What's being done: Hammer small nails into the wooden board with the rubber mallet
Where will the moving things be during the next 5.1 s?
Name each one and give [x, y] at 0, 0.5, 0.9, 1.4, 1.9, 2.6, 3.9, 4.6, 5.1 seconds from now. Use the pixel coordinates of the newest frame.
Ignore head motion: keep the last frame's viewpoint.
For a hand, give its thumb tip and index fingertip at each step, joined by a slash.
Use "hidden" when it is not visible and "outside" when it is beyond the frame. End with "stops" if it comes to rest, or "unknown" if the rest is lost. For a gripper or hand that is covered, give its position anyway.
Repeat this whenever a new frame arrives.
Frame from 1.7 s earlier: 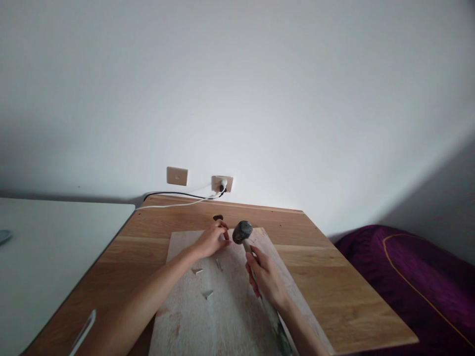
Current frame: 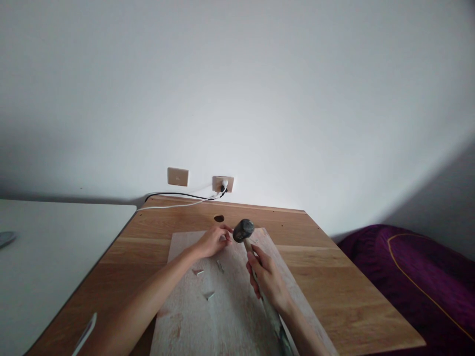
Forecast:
rubber mallet with wooden handle: [252, 260] [253, 262] [251, 260] [252, 262] [248, 260] [247, 260] [260, 276] stops
small metal nail: [220, 268] [220, 268] [220, 268] [220, 268] [220, 268] [220, 268] [218, 254] [222, 236] [223, 237]
small metal nail: [218, 263] [218, 263] [218, 263] [218, 263] [218, 263] [218, 263] [216, 252] [211, 253] [211, 253]
left hand: [230, 243]/[230, 245] [231, 243]/[229, 245] [232, 248]/[235, 240] [231, 242]/[229, 243] [229, 248]/[233, 237] [231, 249]/[234, 234] [213, 259]/[216, 261] [216, 240]/[220, 242] [219, 242]/[219, 242]
right hand: [245, 250]/[244, 254] [246, 253]/[244, 256] [242, 249]/[240, 251] [245, 253]/[242, 252] [239, 252]/[237, 254] [238, 253]/[235, 252] [252, 269]/[249, 275] stops

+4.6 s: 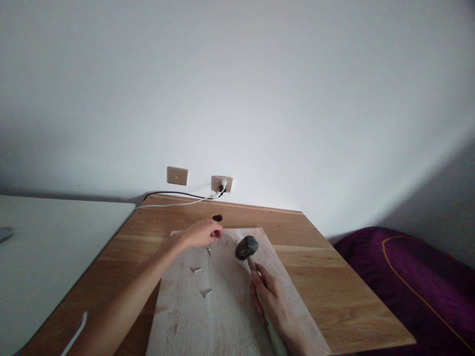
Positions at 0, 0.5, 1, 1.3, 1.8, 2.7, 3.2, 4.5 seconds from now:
rubber mallet with wooden handle: [257, 276] [256, 276] [257, 276] [257, 276] [257, 276] [257, 276] [257, 277] [243, 260]
left hand: [214, 239]/[218, 241] [217, 241]/[217, 240] [216, 240]/[215, 240] [219, 240]/[218, 239] [217, 241]/[217, 241] [216, 241]/[219, 243] [219, 247]/[220, 241] [221, 244]/[217, 242]
right hand: [250, 267]/[245, 269] [250, 267]/[246, 271] [250, 267]/[246, 269] [250, 268]/[247, 269] [250, 267]/[247, 270] [249, 267]/[246, 270] [250, 268]/[247, 271] [234, 248]/[234, 253]

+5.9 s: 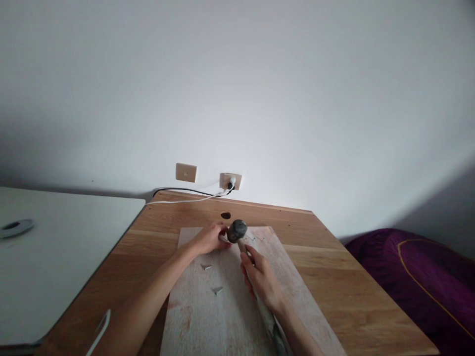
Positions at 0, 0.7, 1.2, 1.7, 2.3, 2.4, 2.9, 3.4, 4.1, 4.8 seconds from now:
rubber mallet with wooden handle: [249, 260] [249, 258] [255, 261] [249, 259] [251, 257] [247, 258] [253, 259] [251, 265] [254, 276] [255, 277]
left hand: [229, 245]/[229, 237] [229, 245]/[229, 234] [229, 239]/[227, 241] [228, 243]/[229, 236] [231, 244]/[228, 238] [231, 246]/[229, 235] [230, 238]/[228, 241] [223, 224]/[226, 226] [217, 247]/[219, 248] [218, 246]/[219, 246]
right hand: [239, 251]/[236, 249] [241, 249]/[237, 249] [245, 251]/[244, 252] [240, 250]/[238, 249] [242, 247]/[239, 247] [238, 248]/[235, 248] [245, 251]/[242, 251] [244, 259]/[239, 257] [248, 272]/[244, 270] [249, 271]/[244, 270]

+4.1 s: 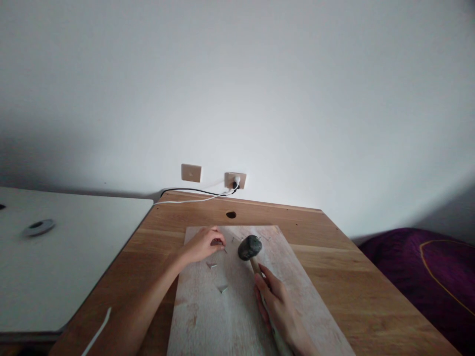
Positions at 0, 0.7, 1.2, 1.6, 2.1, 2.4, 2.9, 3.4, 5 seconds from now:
small metal nail: [224, 249] [223, 244] [223, 246] [225, 245] [225, 247] [226, 246] [227, 244] [226, 241] [224, 236]
left hand: [222, 247]/[224, 248] [224, 246]/[224, 246] [223, 244]/[224, 245] [224, 246]/[226, 247] [225, 251]/[225, 251] [226, 249]/[226, 249] [226, 248]/[225, 249] [225, 250]/[227, 246] [223, 242]/[228, 233]

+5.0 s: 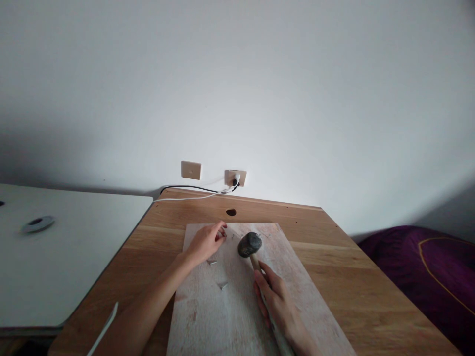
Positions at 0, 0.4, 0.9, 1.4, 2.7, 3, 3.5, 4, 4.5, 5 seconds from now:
rubber mallet with wooden handle: hidden [255, 260] [246, 257] [246, 256] [246, 256] [245, 257] [253, 260] [275, 247] [290, 241] [255, 248]

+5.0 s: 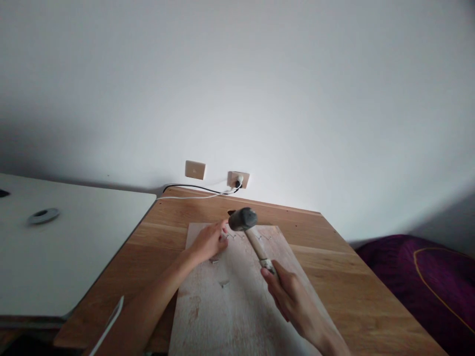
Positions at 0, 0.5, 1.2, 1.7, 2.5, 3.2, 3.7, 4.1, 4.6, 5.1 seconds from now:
rubber mallet with wooden handle: [258, 248] [253, 250] [258, 245] [257, 245] [252, 247] [250, 254] [261, 253] [258, 250] [258, 254] [263, 253]
small metal nail: [215, 261] [215, 261] [215, 261] [215, 261] [215, 261] [215, 261] [215, 261] [215, 261] [215, 259] [222, 235]
left hand: [223, 241]/[230, 227] [228, 246]/[230, 229] [228, 242]/[232, 228] [227, 238]/[232, 226] [229, 242]/[231, 226] [231, 247]/[229, 214] [228, 238]/[231, 232] [231, 244]/[232, 222] [219, 267]/[213, 254] [223, 238]/[220, 239]
right hand: [261, 269]/[267, 286] [256, 264]/[265, 281] [260, 263]/[262, 278] [258, 260]/[262, 277] [255, 262]/[258, 278] [254, 266]/[259, 284] [264, 265]/[268, 285] [260, 262]/[262, 278] [261, 268]/[265, 288] [267, 265]/[267, 283]

